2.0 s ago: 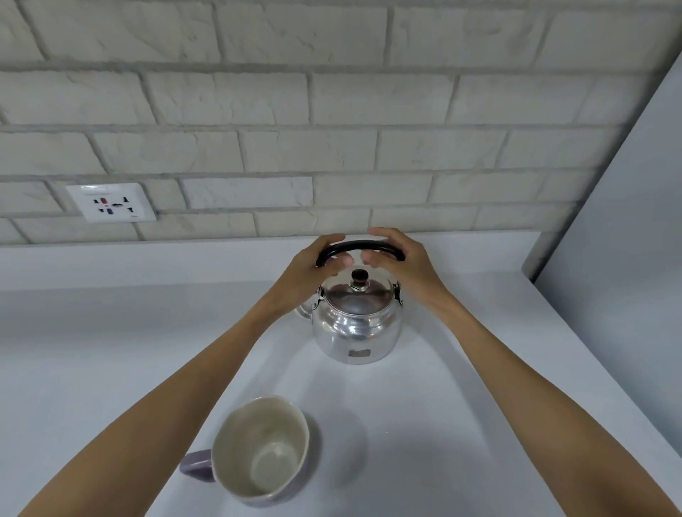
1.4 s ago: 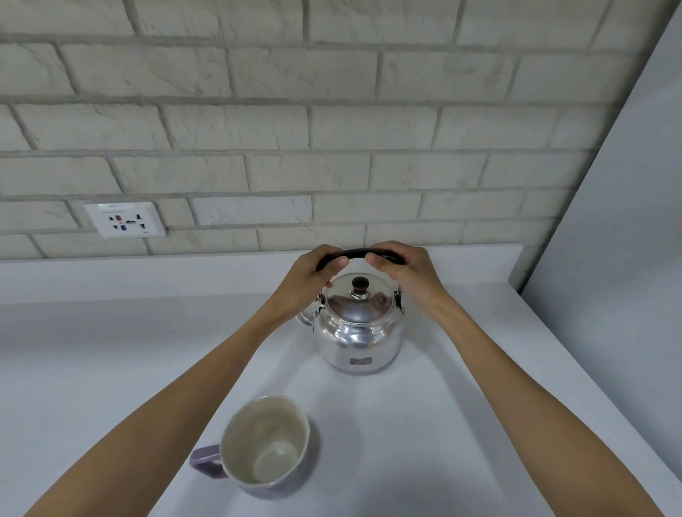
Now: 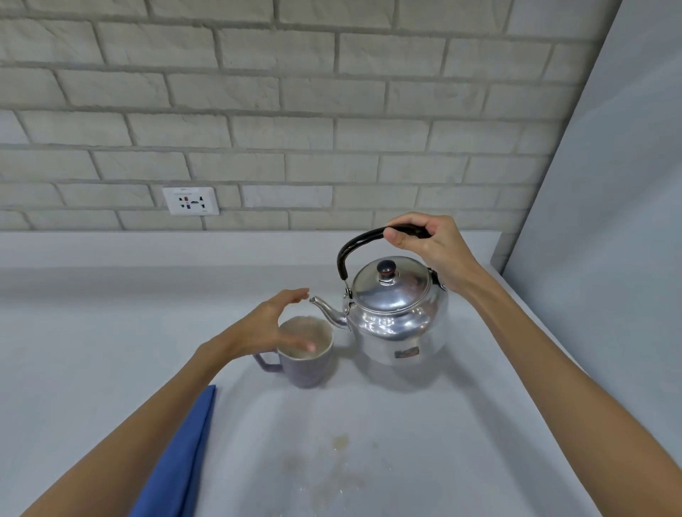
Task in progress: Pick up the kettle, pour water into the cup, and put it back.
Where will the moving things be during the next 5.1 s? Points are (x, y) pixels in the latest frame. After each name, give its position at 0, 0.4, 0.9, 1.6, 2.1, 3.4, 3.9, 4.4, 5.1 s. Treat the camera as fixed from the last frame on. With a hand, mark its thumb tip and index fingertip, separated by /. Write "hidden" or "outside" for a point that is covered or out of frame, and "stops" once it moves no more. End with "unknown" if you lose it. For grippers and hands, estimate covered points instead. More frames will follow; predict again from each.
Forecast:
silver kettle with black handle: (395, 312) (401, 326) (410, 318) (413, 307) (414, 303) (418, 292) (418, 291) (415, 303) (403, 303)
left hand: (316, 346)/(313, 290) (316, 370)/(305, 309) (317, 369)/(306, 313) (318, 369)/(306, 313) (318, 369)/(306, 313) (317, 369)/(306, 313) (317, 369)/(306, 312) (317, 371)/(306, 310) (351, 237)/(357, 216)
right hand: (383, 234)/(382, 229) (373, 251)/(371, 247) (369, 253)/(368, 247) (367, 250)/(367, 244) (363, 249)/(363, 245) (356, 244)/(357, 240) (354, 243)/(354, 239) (371, 243)/(369, 239) (403, 221)/(400, 223)

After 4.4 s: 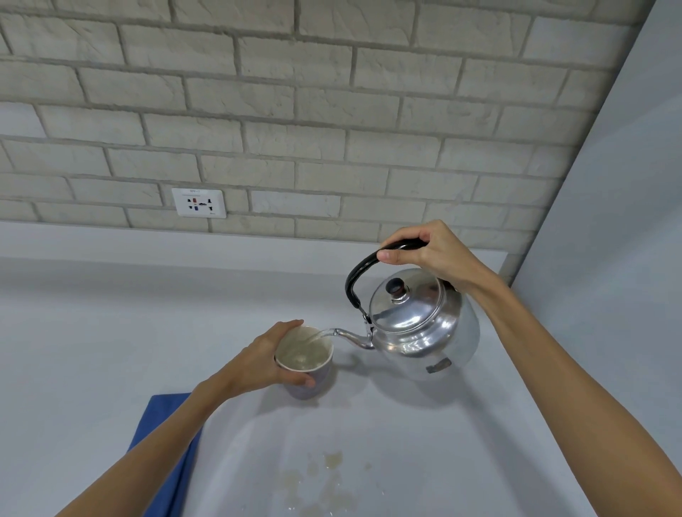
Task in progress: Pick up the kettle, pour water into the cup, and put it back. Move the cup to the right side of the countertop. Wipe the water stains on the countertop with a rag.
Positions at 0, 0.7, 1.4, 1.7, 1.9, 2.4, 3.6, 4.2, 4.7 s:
silver kettle with black handle: (419, 322) (407, 323) (376, 313) (371, 308) (370, 302) (368, 294) (365, 300) stops
folded blue rag: (173, 471) (173, 471) (173, 471) (173, 471) (173, 471) (173, 471) (173, 471) (173, 471) (152, 478)
left hand: (314, 384)/(306, 320) (358, 250)/(365, 229) (372, 250)/(373, 261) (368, 250)/(368, 262) (369, 245)/(368, 258) (367, 238)/(366, 252) (305, 325)/(310, 311) (185, 446)/(192, 431) outside/(97, 502)
right hand: (377, 257)/(376, 253) (411, 237)/(407, 238) (386, 253)/(383, 252) (382, 257)/(379, 255) (382, 253)/(380, 251) (380, 248)/(379, 245) (347, 306)/(346, 295) (221, 433)/(216, 424) (173, 420)/(196, 393)

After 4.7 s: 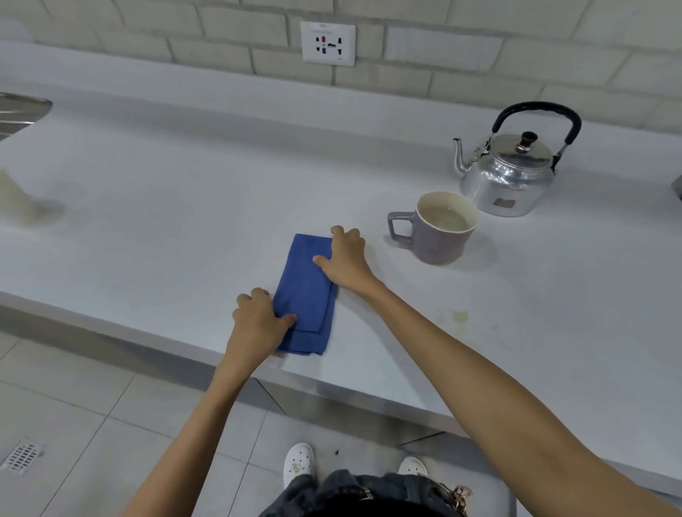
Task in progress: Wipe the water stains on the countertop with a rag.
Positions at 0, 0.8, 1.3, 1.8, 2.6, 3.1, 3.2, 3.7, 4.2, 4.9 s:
folded blue rag: (307, 293) (386, 324) (374, 331) (441, 351) (457, 371) (467, 334) (462, 345) (544, 373) (463, 334) (444, 330)
left hand: (294, 316)/(268, 300) (391, 347)/(382, 339) (336, 279)/(336, 278) (363, 285)/(369, 266) (378, 294)/(372, 266) (387, 301)/(378, 274) (386, 302)/(377, 276) (385, 304)/(376, 284) (384, 303)/(377, 283) (373, 297)/(372, 284)
right hand: (317, 255)/(332, 238) (393, 277)/(392, 270) (359, 298)/(369, 270) (425, 321)/(422, 288) (434, 342)/(431, 305) (447, 307)/(447, 277) (443, 318)/(440, 286) (518, 342)/(517, 306) (444, 310)/(438, 278) (422, 304)/(414, 275)

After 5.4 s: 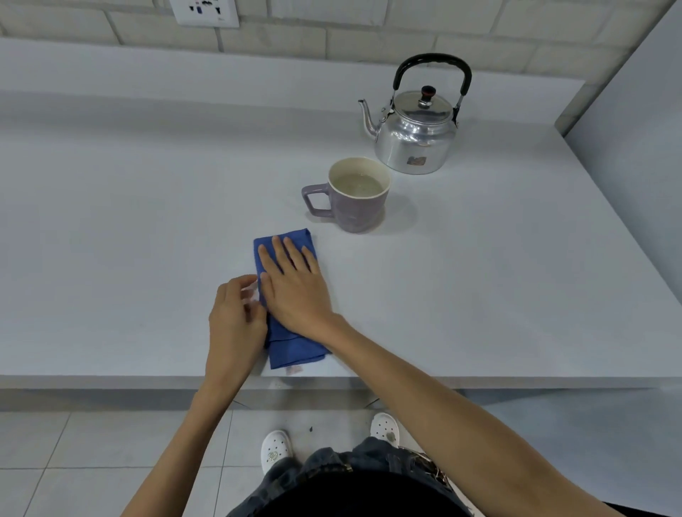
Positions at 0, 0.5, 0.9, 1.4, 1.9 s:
folded blue rag: (290, 298) (292, 302) (248, 287) stops
left hand: (257, 298)/(257, 275) (272, 321)/(253, 288) (225, 312)/(203, 285) (232, 295)/(210, 275) (250, 306)/(229, 269)
right hand: (265, 274)/(267, 244) (272, 238)/(271, 241) (231, 223)/(232, 227) (232, 226)/(215, 206) (235, 253)/(234, 224)

